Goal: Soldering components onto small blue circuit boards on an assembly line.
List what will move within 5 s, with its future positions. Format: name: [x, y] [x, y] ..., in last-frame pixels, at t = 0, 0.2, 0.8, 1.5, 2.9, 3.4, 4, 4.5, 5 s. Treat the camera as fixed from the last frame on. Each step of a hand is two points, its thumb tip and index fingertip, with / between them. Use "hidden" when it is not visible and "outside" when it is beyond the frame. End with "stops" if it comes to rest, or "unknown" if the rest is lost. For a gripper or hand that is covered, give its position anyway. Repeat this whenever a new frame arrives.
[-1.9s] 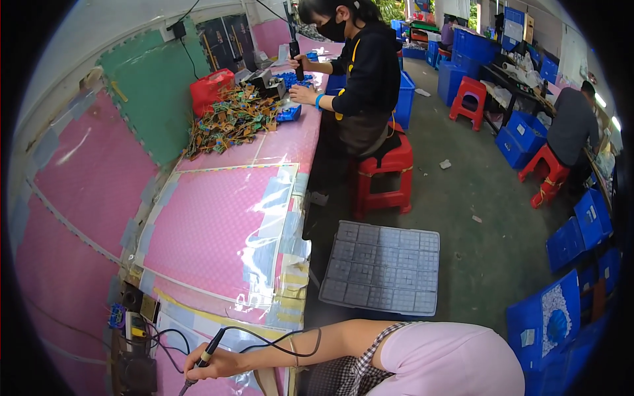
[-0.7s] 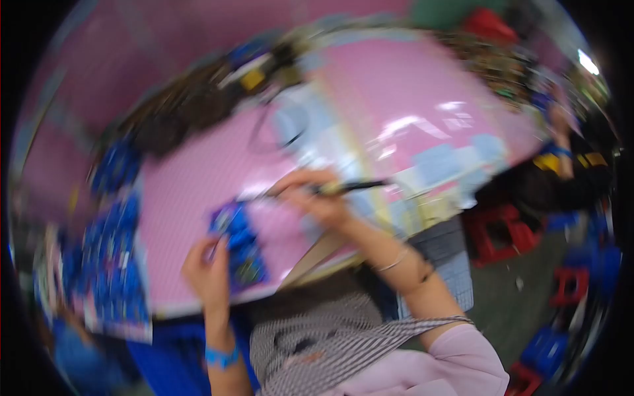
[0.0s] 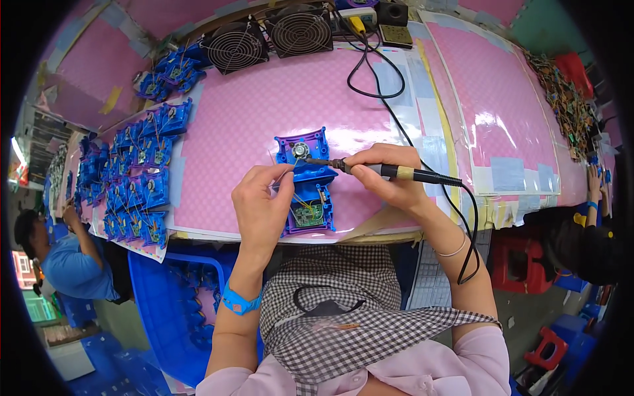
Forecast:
soldering iron: [386, 171] [387, 168] [399, 159] [412, 154] [545, 144] [543, 138] [455, 118] [372, 137] [359, 137]
blue toy shell half with speaker: hidden hidden hidden hidden [545, 128] [548, 133] [445, 75] [332, 141] [326, 110]
blue toy shell half with circuit board: hidden hidden hidden hidden [538, 132] [541, 134] [434, 81] [330, 179] [308, 191]
thin solder wire: [287, 172] [288, 170] [271, 161] [270, 156] hidden hidden hidden hidden hidden
left hand: [287, 175]/[288, 165] [288, 173]/[290, 164] [291, 173]/[292, 166] [281, 173]/[283, 164] [183, 180]/[189, 176] [185, 177]/[191, 173] [179, 178]/[185, 183] [257, 177]/[256, 183] [294, 196]/[278, 207]
right hand: [357, 171]/[351, 160] [356, 168]/[350, 158] [377, 154]/[368, 147] [381, 158]/[382, 147] [536, 140]/[545, 137] [536, 132]/[542, 132] [455, 101]/[454, 89] [346, 130]/[364, 118] [347, 138]/[346, 125]

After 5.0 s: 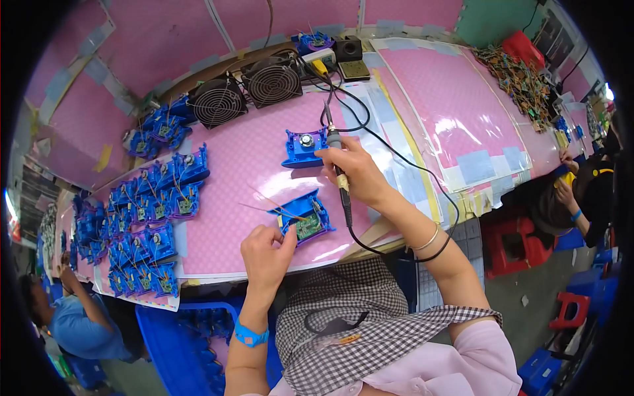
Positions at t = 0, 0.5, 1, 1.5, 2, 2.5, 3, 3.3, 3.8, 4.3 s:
soldering iron: [338, 166] [385, 189] [379, 205] [370, 202] [390, 192] [385, 189] stops
blue toy shell half with speaker: [306, 148] [304, 182] stops
thin solder wire: hidden hidden [294, 191] [296, 191] hidden hidden hidden [261, 206] hidden hidden
left hand: [291, 228]/[279, 241] [265, 223]/[261, 228] [282, 200]/[283, 195] [287, 197]/[288, 193] [289, 199]/[289, 192] [304, 193]/[303, 183] [280, 187]/[280, 181] [257, 206]/[257, 210] [294, 188]/[292, 185] [308, 194]/[307, 189]
right hand: [328, 170]/[325, 159] [357, 204]/[361, 185] [359, 202]/[353, 194] [351, 200]/[344, 192] [369, 189]/[363, 180] [362, 188]/[356, 181] stops

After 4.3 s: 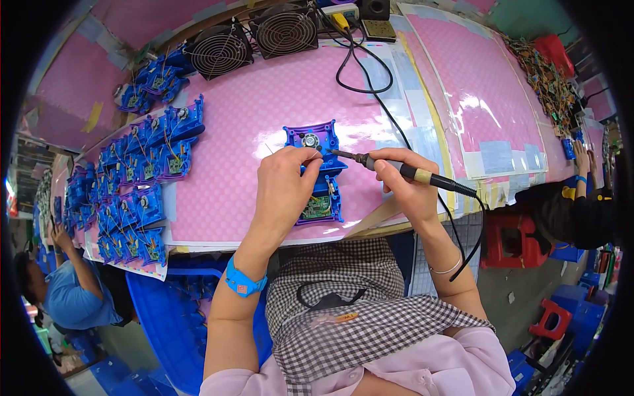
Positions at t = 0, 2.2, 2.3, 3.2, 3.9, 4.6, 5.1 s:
soldering iron: [405, 171] hidden hidden [381, 133] [403, 161] [393, 163] [395, 164]
left hand: [316, 161]/[316, 155] [403, 146]/[397, 138] [404, 148]/[399, 139] [253, 148]/[258, 142] [279, 169]/[266, 163] [303, 156]/[299, 151] [304, 157]/[300, 152]
right hand: [379, 163]/[373, 153] [333, 104]/[334, 96] [334, 104]/[335, 96] [356, 118]/[350, 108] [381, 153]/[372, 149] [369, 155]/[361, 151] [372, 154]/[364, 151]

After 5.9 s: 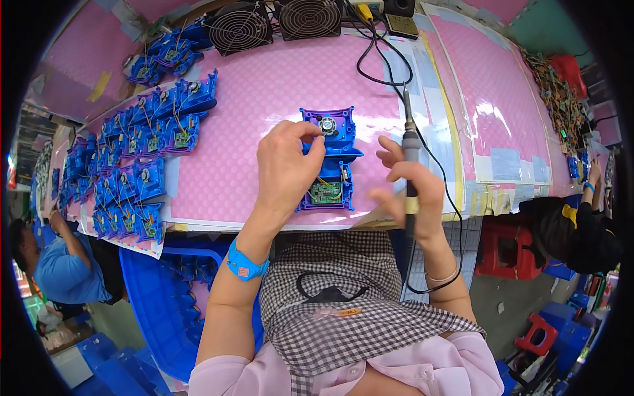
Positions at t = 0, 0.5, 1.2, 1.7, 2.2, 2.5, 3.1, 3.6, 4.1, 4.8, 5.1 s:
soldering iron: [411, 168] [264, 131] [356, 174] [357, 155] [436, 167] [421, 115] [381, 138] [386, 186] [381, 149] [419, 188] [413, 177]
blue toy shell half with speaker: [330, 131] [232, 91] [234, 86] stops
blue toy shell half with circuit board: [326, 187] [220, 132] [222, 127] stops
blue toy shell half with speaker: hidden hidden [260, 336] [264, 335] [187, 312] [328, 120] [336, 122] [330, 123] [334, 125] [342, 134] [342, 134]
blue toy shell half with circuit board: hidden hidden [265, 337] [267, 337] [189, 325] [325, 139] [338, 147] [332, 187] [329, 199] [343, 190] [343, 190]
thin solder wire: hidden hidden [274, 374] [262, 366] [238, 350] [268, 157] hidden hidden hidden [321, 144] [326, 144]
left hand: [317, 137]/[316, 133] [152, 240]/[165, 244] [229, 355]/[230, 357] [260, 329]/[253, 339] [174, 322]/[173, 311] [328, 154]/[291, 141] [315, 101]/[309, 118] [279, 190]/[274, 202] [314, 205]/[294, 214] [309, 149]/[315, 141] [316, 148]/[315, 144]
right hand: [371, 191]/[389, 173] [239, 151]/[252, 123] [326, 150]/[342, 164] [322, 131]/[337, 142] [402, 139]/[418, 156] [378, 122]/[412, 109] [347, 162]/[375, 150] [342, 197]/[371, 204] [367, 161]/[379, 156] [399, 180]/[396, 170] [394, 171]/[389, 162]

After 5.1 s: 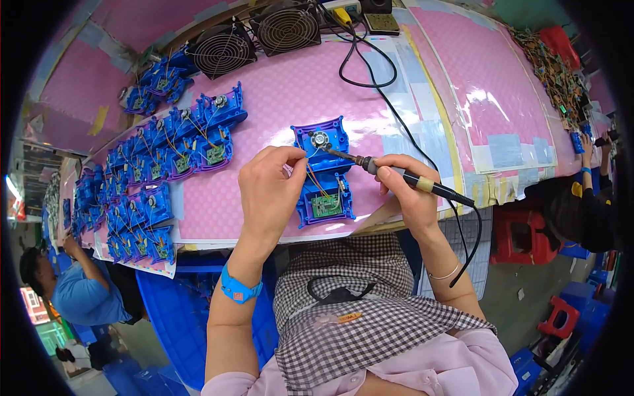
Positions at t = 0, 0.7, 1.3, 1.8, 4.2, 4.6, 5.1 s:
soldering iron: [402, 175] [397, 187] [415, 163] [415, 164] [417, 168] [429, 165] [431, 170]
thin solder wire: [311, 154] [315, 153] [273, 151] [272, 151] hidden hidden hidden
left hand: [302, 160]/[301, 156] [306, 160]/[306, 154] [324, 155]/[323, 148] [327, 152]/[325, 146] [326, 157]/[325, 153] [327, 157]/[325, 151] [306, 154]/[304, 147]
right hand: [382, 173]/[376, 164] [376, 185]/[374, 168] [390, 157]/[385, 149] [388, 159]/[383, 148] [390, 163]/[387, 154] [404, 159]/[400, 147] [408, 166]/[409, 153]

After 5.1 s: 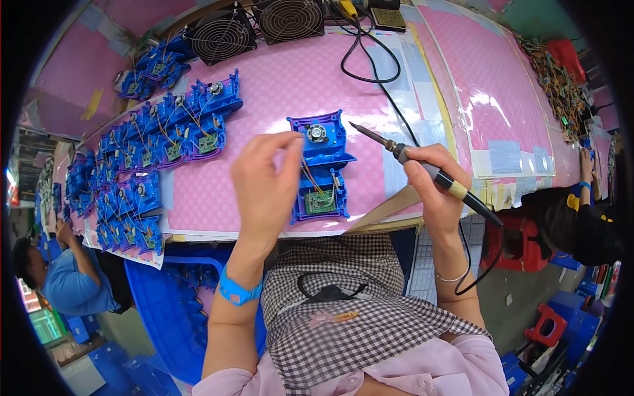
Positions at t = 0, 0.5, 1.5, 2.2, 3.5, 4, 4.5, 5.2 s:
soldering iron: [431, 171] [415, 175] [422, 170] [395, 167] [540, 132] [479, 117] [364, 124] [385, 71]
blue toy shell half with speaker: hidden hidden [532, 124] [532, 124] [531, 114] [456, 92] [309, 149] [329, 95]
blue toy shell half with circuit board: hidden hidden [528, 130] [528, 130] [528, 121] [451, 101] [330, 183] [334, 170]
left hand: [301, 146]/[300, 139] [297, 151]/[291, 148] [309, 150]/[308, 143] [311, 147]/[309, 142] [199, 221]/[221, 248] [269, 178]/[277, 190] [297, 174]/[290, 162] [322, 177]/[306, 187]
right hand: [408, 166]/[410, 152] [391, 169]/[387, 157] [395, 162]/[392, 150] [355, 207]/[381, 176] [525, 119]/[540, 122] [443, 111]/[472, 106] [324, 146]/[347, 114] [349, 71]/[376, 72]

